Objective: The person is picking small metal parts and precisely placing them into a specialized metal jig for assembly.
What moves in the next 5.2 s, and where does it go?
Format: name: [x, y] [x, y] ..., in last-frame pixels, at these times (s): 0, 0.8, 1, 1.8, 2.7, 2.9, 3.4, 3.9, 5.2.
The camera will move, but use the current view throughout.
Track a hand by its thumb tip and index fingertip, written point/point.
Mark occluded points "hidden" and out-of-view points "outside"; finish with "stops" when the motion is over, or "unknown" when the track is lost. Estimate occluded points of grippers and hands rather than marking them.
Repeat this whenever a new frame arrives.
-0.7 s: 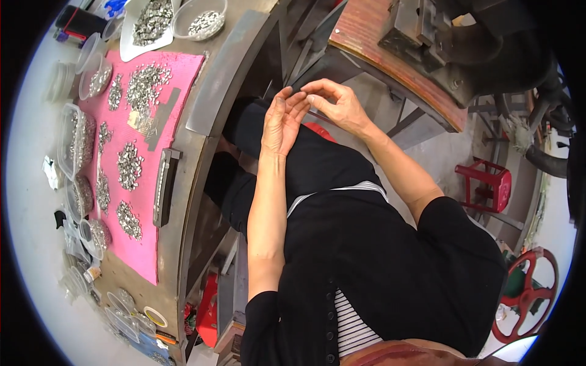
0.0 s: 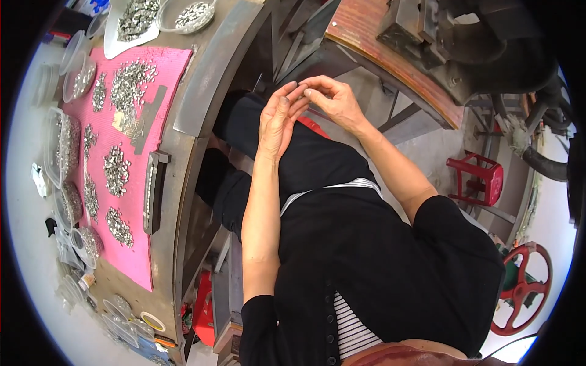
left hand: [280, 94]/[293, 82] [326, 115]/[309, 114] [330, 120]/[313, 118] [331, 124]/[316, 119] [335, 128]/[315, 116] [335, 129]/[315, 116] [303, 132]/[303, 125] [203, 198]/[253, 203] [285, 136]/[265, 149]
right hand: [306, 92]/[300, 85] [330, 112]/[318, 113] [332, 117]/[325, 118] [336, 125]/[343, 118] [338, 97]/[336, 93] [336, 115]/[333, 113] [319, 122]/[320, 125] [319, 99]/[308, 96] [289, 143]/[289, 143]

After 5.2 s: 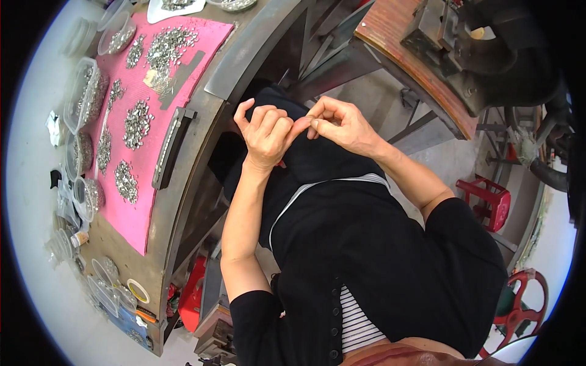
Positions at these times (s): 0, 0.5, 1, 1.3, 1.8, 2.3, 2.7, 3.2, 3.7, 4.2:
long dark metal jig: [172, 147] [172, 147] [172, 147] [172, 147] [172, 147] [172, 147] [172, 147] [176, 143] [401, 31] [444, 33]
left hand: [307, 117]/[287, 125] [305, 119]/[285, 127] [298, 114]/[287, 120] [245, 107]/[267, 103] [248, 110]/[278, 90] [267, 122]/[275, 112] [201, 189]/[201, 192] [179, 174]/[161, 170] [351, 18]/outside [436, 12]/[443, 9]
right hand: [311, 123]/[310, 124] [310, 121]/[307, 125] [322, 111]/[315, 119] [328, 94]/[325, 105] [327, 97]/[323, 108] [326, 99]/[323, 109] [312, 84]/[308, 88] [208, 115]/[187, 100] [422, 72]/[434, 54] [424, 52]/[448, 59]

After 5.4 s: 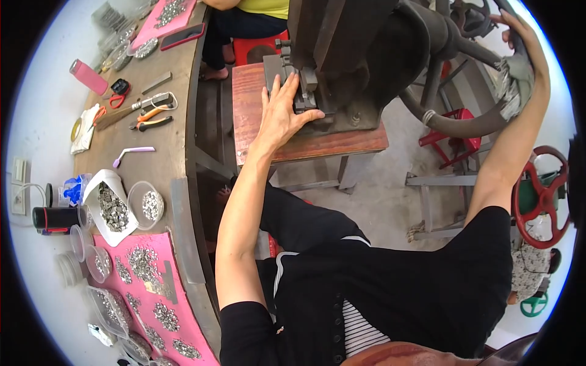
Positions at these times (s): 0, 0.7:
right hand: [502, 13]/[494, 16] [509, 45]/[511, 52]

